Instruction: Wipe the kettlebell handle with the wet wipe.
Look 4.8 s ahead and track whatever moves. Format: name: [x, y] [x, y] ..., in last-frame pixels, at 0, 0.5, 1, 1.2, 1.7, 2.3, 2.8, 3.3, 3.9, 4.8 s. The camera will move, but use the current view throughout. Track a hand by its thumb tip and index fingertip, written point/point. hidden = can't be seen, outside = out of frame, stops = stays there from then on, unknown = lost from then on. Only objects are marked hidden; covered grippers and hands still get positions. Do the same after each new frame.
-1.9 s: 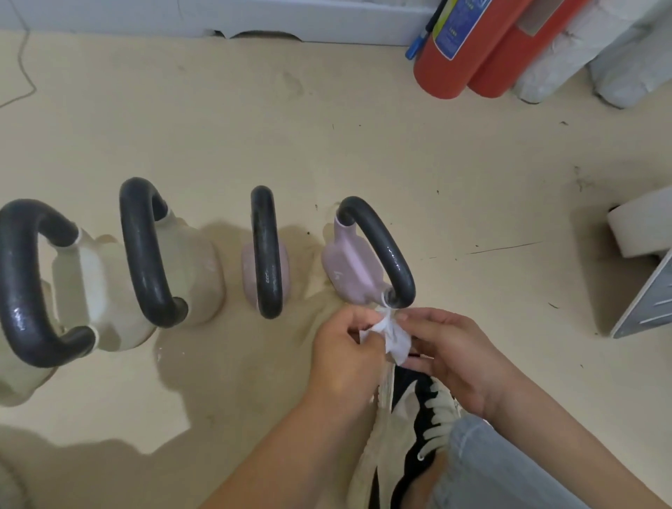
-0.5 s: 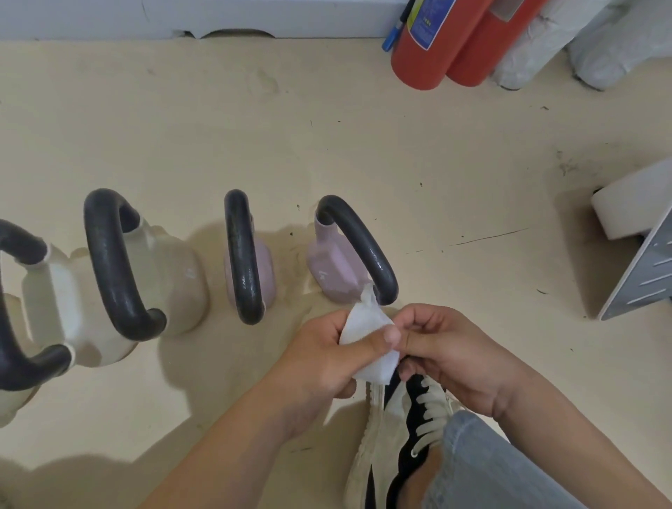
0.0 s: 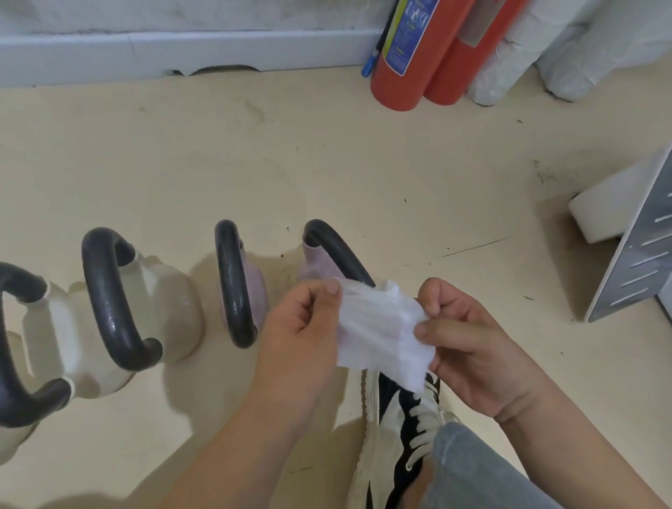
white wet wipe: [382, 332] [383, 348] [369, 307] [367, 301] [367, 294] [371, 305] [379, 309] [373, 309] [373, 322] [370, 326]
left hand: [331, 282]/[352, 302] [347, 319]/[354, 323] [358, 311]/[350, 282] [354, 300]/[357, 282] [349, 293]/[354, 296] [346, 318]/[345, 315] [349, 307]/[356, 302] [356, 305]/[369, 301] [355, 315]/[359, 322] [357, 328]/[360, 352]
right hand: [417, 337]/[432, 322] [401, 322]/[395, 313] [395, 300]/[401, 270] [380, 276]/[366, 282] [348, 286]/[350, 289] [353, 302]/[368, 297] [363, 319]/[388, 279] [389, 309]/[369, 289] [390, 321]/[373, 301] [377, 330]/[375, 344]

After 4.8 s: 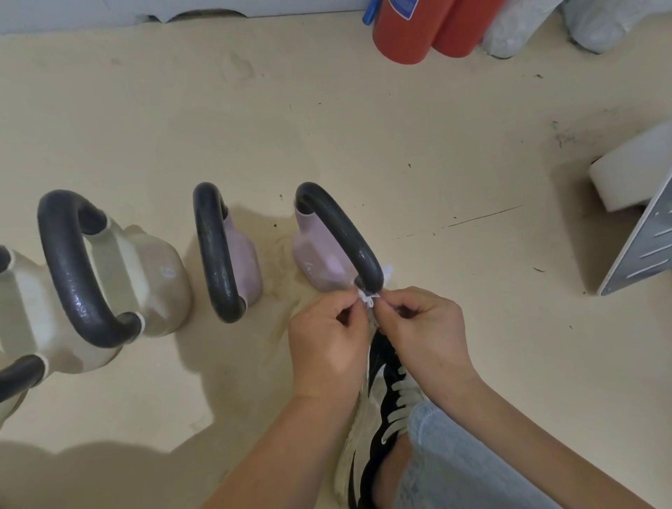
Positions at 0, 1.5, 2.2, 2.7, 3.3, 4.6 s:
white wet wipe: [369, 299] [346, 289] [330, 309] [298, 354] [155, 268] [199, 238]
left hand: [354, 302]/[356, 327] [344, 290]/[352, 287] [319, 306]/[323, 314] [292, 314]/[282, 315] [96, 218]/[127, 217] [184, 219]/[191, 204]
right hand: [376, 304]/[373, 319] [405, 305]/[386, 299] [372, 313]/[371, 321] [312, 338]/[344, 353] [174, 245]/[199, 245] [204, 240]/[199, 226]

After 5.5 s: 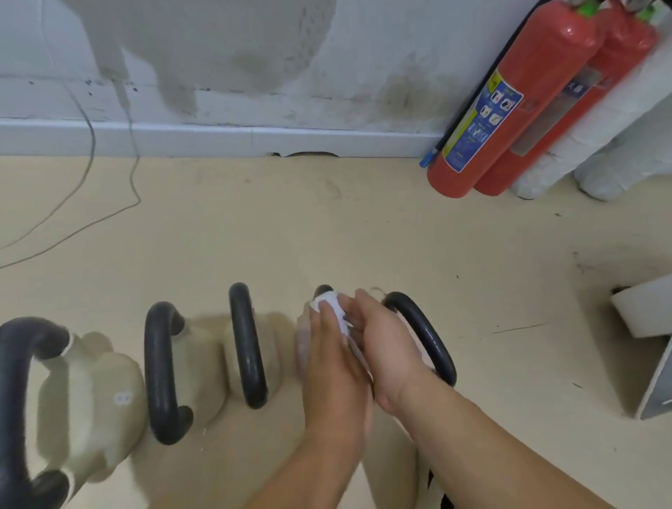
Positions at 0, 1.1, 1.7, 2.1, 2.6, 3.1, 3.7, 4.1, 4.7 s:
white wet wipe: [332, 309] [331, 358] [336, 368] [333, 387] [323, 340] [337, 379] [329, 315] [292, 284] [304, 296]
left hand: [350, 309]/[351, 300] [337, 363]/[358, 354] [313, 322]/[333, 318] [291, 406]/[293, 390] [293, 376]/[307, 364] [286, 398]/[297, 389] [293, 367]/[308, 353] [297, 355]/[298, 348] [300, 357]/[295, 344]
right hand: [349, 296]/[326, 313] [347, 367]/[342, 398] [322, 317]/[310, 328] [328, 400]/[332, 378] [307, 302]/[312, 322] [317, 383]/[332, 370] [313, 326]/[326, 326] [313, 310]/[305, 308] [303, 286]/[318, 289]

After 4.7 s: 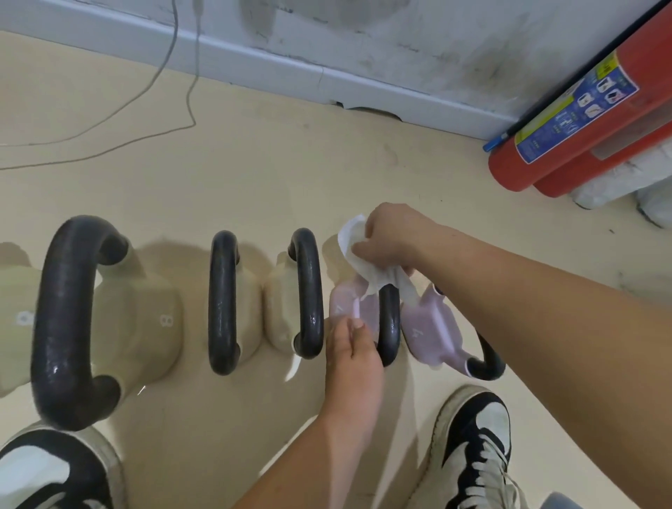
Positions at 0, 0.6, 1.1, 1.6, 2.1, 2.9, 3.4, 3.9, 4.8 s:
white wet wipe: [363, 257] [375, 288] [384, 265] [407, 299] [382, 279] [385, 289] [360, 282] [371, 285] [394, 291]
left hand: [354, 317]/[343, 304] [357, 321]/[356, 305] [361, 345]/[360, 312] [351, 341]/[359, 318] [358, 335]/[359, 313] [356, 333]/[354, 313] [361, 333]/[354, 300] [359, 344]/[355, 293] [362, 341]/[351, 294]
right hand: [365, 246]/[380, 253] [368, 259]/[372, 262] [386, 282]/[390, 290] [388, 305]/[393, 318] [360, 256]/[344, 254] [338, 244]/[362, 258] [367, 273]/[369, 272] [365, 277]/[373, 268] [361, 270]/[370, 278]

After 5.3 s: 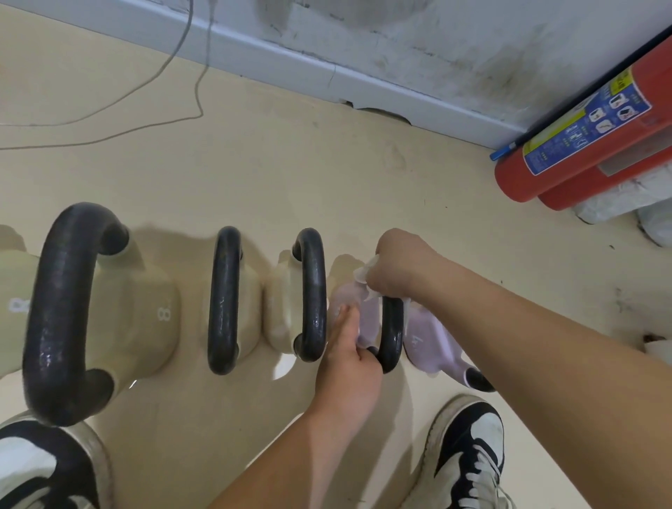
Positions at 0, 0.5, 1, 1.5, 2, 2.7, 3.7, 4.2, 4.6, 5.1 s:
white wet wipe: [365, 273] [388, 291] [380, 340] [397, 340] [367, 368] [428, 359] [389, 303] [393, 307] [395, 308] [399, 309]
left hand: [361, 348]/[359, 298] [356, 320]/[348, 314] [362, 329]/[369, 310] [366, 346]/[381, 352] [355, 353]/[355, 358] [407, 328]/[390, 354] [388, 245]/[384, 264] [395, 251]/[405, 266] unknown
right hand: [374, 275]/[383, 276] [378, 310]/[390, 308] [389, 290]/[388, 308] [383, 334]/[390, 367] [368, 370]/[360, 358] [437, 339]/[414, 331] [397, 267]/[382, 269] [401, 231]/[368, 259] [412, 255]/[395, 269] [408, 335]/[406, 364]

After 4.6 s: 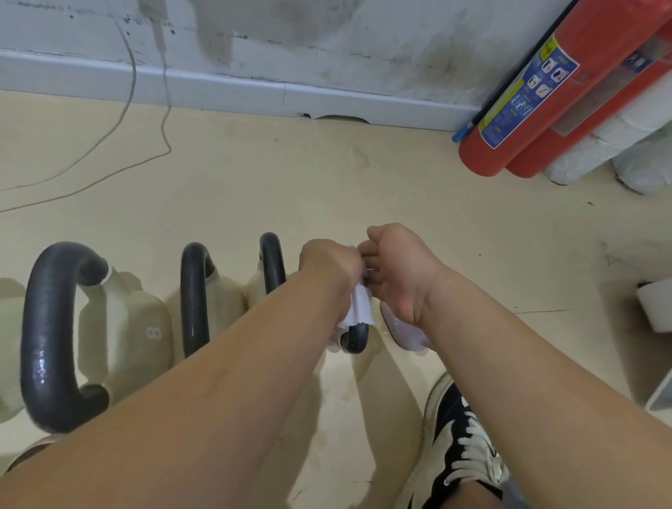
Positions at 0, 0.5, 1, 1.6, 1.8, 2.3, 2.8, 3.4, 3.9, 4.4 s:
white wet wipe: [358, 291] [355, 289] [354, 308] [358, 331] [357, 341] [356, 346] [357, 361] [346, 366] [353, 365] [343, 400]
right hand: [365, 240]/[351, 256] [368, 312]/[363, 337] [365, 319]/[345, 327] [370, 354]/[354, 339] [367, 362]/[349, 357] [361, 363]/[352, 369] [362, 411]/[352, 399] [355, 381]/[369, 411] [359, 358]/[363, 390] [355, 380]/[340, 405]

